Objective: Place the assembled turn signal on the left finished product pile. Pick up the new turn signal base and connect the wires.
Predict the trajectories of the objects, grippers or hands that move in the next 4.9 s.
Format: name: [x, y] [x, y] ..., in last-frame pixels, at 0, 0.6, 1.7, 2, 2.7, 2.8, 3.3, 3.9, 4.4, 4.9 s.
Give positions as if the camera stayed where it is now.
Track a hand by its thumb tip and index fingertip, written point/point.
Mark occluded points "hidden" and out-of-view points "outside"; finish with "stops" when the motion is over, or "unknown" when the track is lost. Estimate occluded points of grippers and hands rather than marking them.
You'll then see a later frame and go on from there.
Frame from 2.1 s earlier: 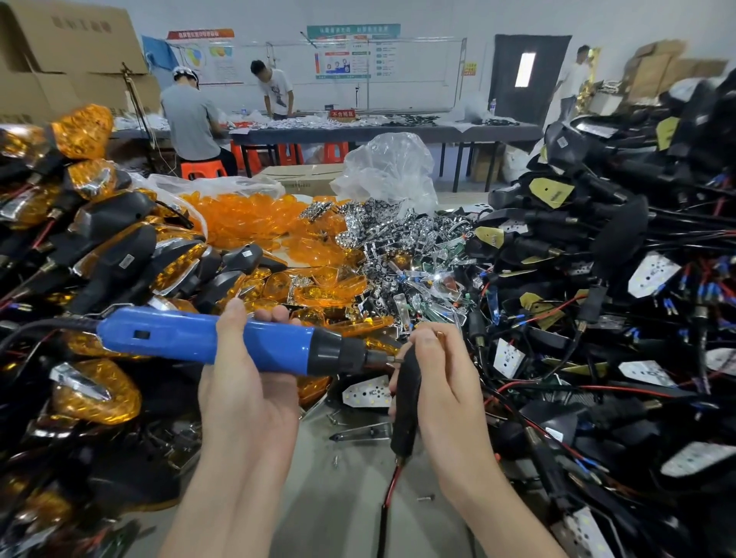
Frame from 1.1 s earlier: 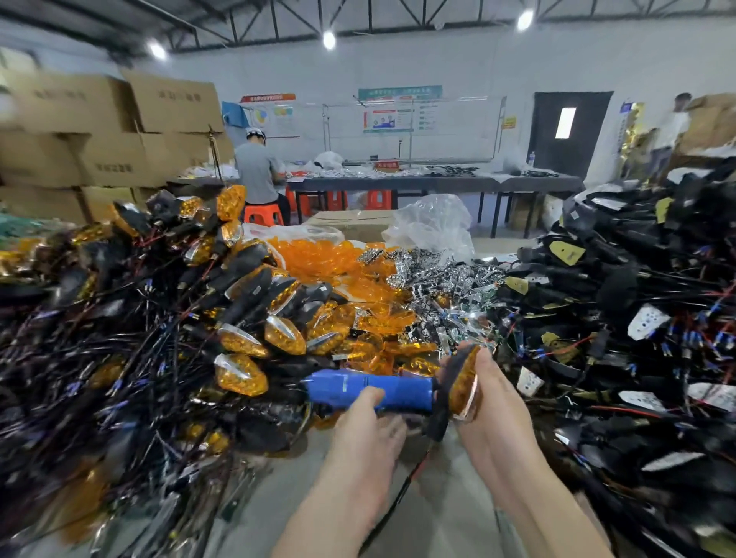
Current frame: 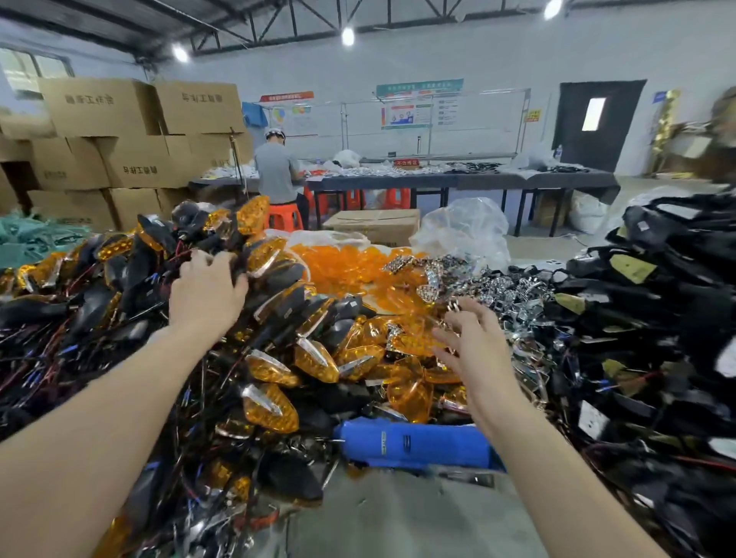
black turn signal base with wired LED board: hidden hidden hidden [685, 267] [625, 353] [630, 366] [571, 297] [653, 282] [577, 394] [560, 376]
chrome LED reflector plate: hidden hidden [467, 310] [485, 309] [485, 344] [483, 351] [486, 367] [515, 404] [399, 446] [523, 445]
left hand: [242, 275]/[226, 261] [336, 282]/[331, 257] [484, 306]/[472, 310] [511, 301]/[500, 308] [511, 340]/[496, 357] [512, 346]/[493, 364] [495, 362]/[479, 371] [531, 395]/[536, 362] [371, 521]/[397, 450] [534, 442]/[526, 424]
right hand: [458, 313]/[456, 295] [500, 352]/[497, 338] [632, 270]/[631, 249] [667, 272]/[671, 280] [671, 404]/[663, 386] [683, 409]/[666, 391] [608, 324]/[600, 332] [614, 294]/[612, 276] [571, 370]/[547, 376] [550, 377]/[508, 368]

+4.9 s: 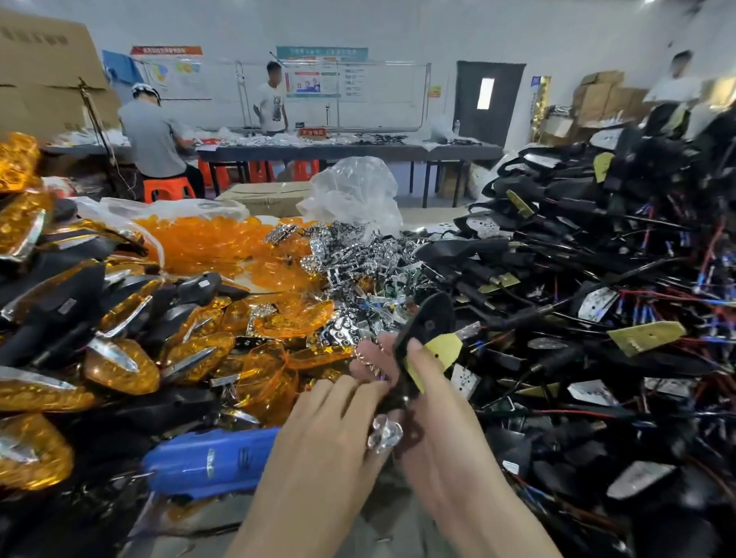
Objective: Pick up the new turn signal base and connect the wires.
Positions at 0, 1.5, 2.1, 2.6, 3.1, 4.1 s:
black turn signal base with wired LED board: [423, 343] [368, 367] [389, 380] [474, 372] [465, 376] [443, 382]
chrome LED reflector plate: [384, 434] [335, 425] [336, 418] [367, 465] [364, 453] [366, 462]
left hand: [393, 429]/[390, 405] [349, 393]/[346, 387] [373, 395]/[353, 385] [397, 454]/[384, 438] [394, 452]/[377, 426] [410, 450]/[385, 433]
right hand: [407, 347]/[370, 341] [372, 378]/[367, 344] [376, 370]/[372, 358] [479, 344]/[475, 339] [467, 349]/[457, 341] [446, 347]/[438, 342]

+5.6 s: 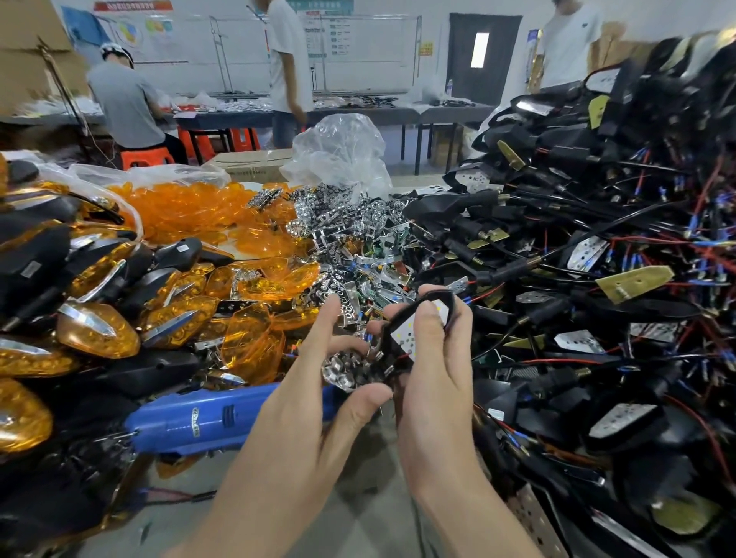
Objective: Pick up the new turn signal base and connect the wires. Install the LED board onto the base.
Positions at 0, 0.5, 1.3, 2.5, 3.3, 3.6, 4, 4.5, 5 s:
black turn signal base with wired LED board: [414, 329] [397, 331] [401, 336] [399, 336] [458, 320] [474, 318] [475, 318] [443, 323] [444, 325]
chrome LED reflector plate: [347, 369] [348, 355] [380, 334] [392, 330] [462, 315] [478, 313] [479, 313] [444, 320] [447, 320]
left hand: [390, 394]/[336, 284] [386, 382]/[370, 310] [378, 367]/[368, 306] [368, 356]/[371, 315] [394, 396]/[392, 389] [373, 404]/[371, 407] [354, 422]/[349, 420] [371, 407]/[386, 398] [363, 412]/[382, 412]
right hand: [425, 304]/[407, 302] [399, 314]/[386, 301] [387, 304]/[381, 295] [420, 299]/[381, 286] [460, 283]/[457, 272] [478, 282]/[476, 272] [479, 284]/[478, 273] [423, 305]/[435, 272] [418, 307]/[435, 271]

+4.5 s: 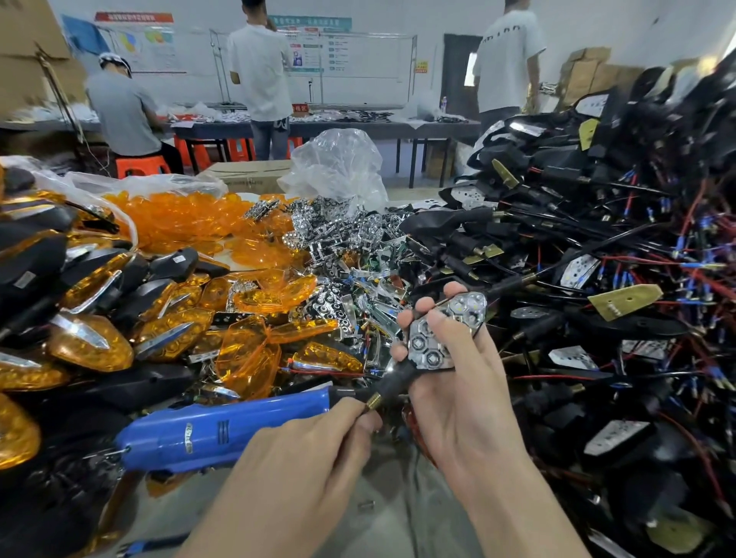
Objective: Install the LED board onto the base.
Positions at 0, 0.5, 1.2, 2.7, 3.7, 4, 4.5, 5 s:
black turn signal base with wired LED board: [442, 336] [443, 338] [441, 333] [369, 370] [442, 341] [438, 343] [440, 344] [446, 342]
chrome LED reflector plate: [443, 333] [446, 333] [443, 330] [366, 367] [445, 337] [439, 339] [442, 341] [449, 339]
left hand: [371, 420]/[384, 410] [363, 425]/[380, 425] [364, 406]/[382, 430] [357, 376]/[359, 377] [354, 390]/[377, 431] [355, 393]/[377, 430] [362, 417]/[366, 408] [359, 416]/[349, 439]
right hand: [423, 318]/[434, 285] [418, 320]/[434, 284] [420, 314]/[434, 276] [370, 327]/[346, 329] [459, 303]/[451, 298] [457, 308]/[445, 301] [450, 310]/[448, 301] [461, 301]/[453, 300]

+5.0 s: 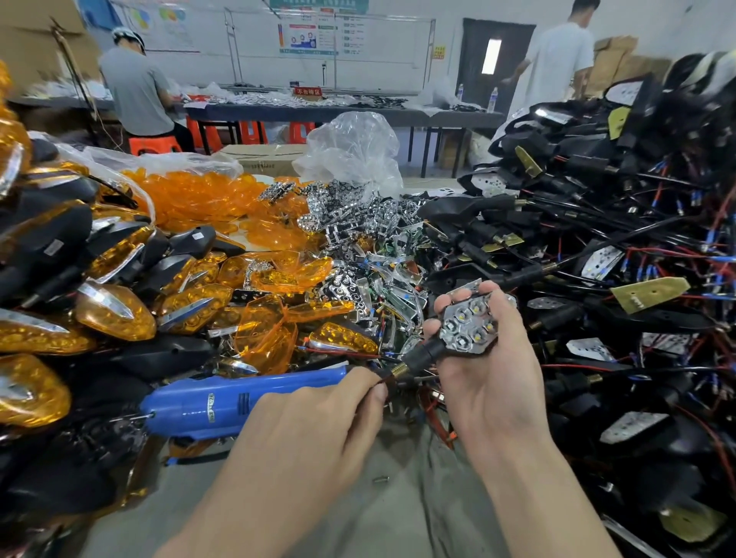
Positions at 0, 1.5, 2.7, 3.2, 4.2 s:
black turn signal base with wired LED board: [468, 327] [388, 352] [384, 362] [385, 363] [413, 363]
chrome LED reflector plate: [469, 324] [386, 350] [382, 360] [382, 361] [411, 359]
left hand: [379, 394]/[367, 417] [384, 366]/[399, 378] [385, 370]/[401, 340] [386, 371]/[392, 329] [406, 377]/[425, 388]
right hand: [484, 287]/[476, 286] [385, 322]/[369, 316] [390, 313]/[362, 333] [387, 314]/[366, 338] [426, 301]/[405, 326]

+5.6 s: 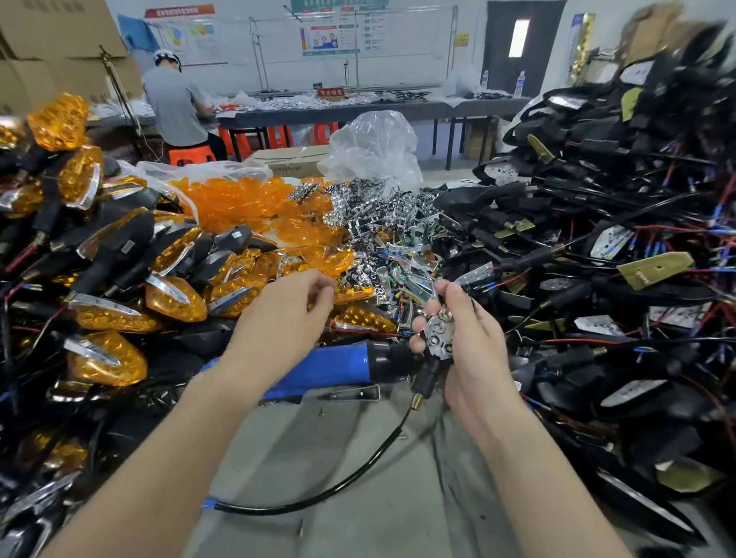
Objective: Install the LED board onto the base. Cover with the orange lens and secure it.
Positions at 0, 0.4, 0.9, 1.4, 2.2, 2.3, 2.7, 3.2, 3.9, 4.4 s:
black turn signal base with wired LED board: [440, 336] [437, 335] [427, 329] [441, 326] [464, 309] [460, 308] [450, 308] [434, 310] [407, 328] [422, 328]
chrome LED reflector plate: [440, 331] [436, 331] [428, 326] [442, 323] [458, 310] [455, 310] [445, 311] hidden hidden hidden
orange translucent lens: [343, 296] [327, 254] [334, 290] [352, 292] [393, 317] [394, 317] [395, 319] [411, 311] [399, 324] [417, 320]
left hand: [331, 285]/[336, 283] [332, 263]/[332, 250] [341, 284]/[346, 279] [362, 280]/[379, 284] [434, 345]/[406, 300] [436, 343]/[406, 300] [441, 350]/[407, 297] [430, 356]/[423, 303] [393, 324]/[415, 303] [421, 328]/[426, 306]
right hand: [445, 283]/[429, 288] [452, 275]/[425, 293] [427, 289]/[412, 276] [429, 286]/[429, 278] [443, 288]/[452, 274] [440, 288]/[449, 276] [432, 288]/[435, 280] [392, 299]/[398, 282] [407, 285]/[378, 273] [410, 291]/[388, 282]

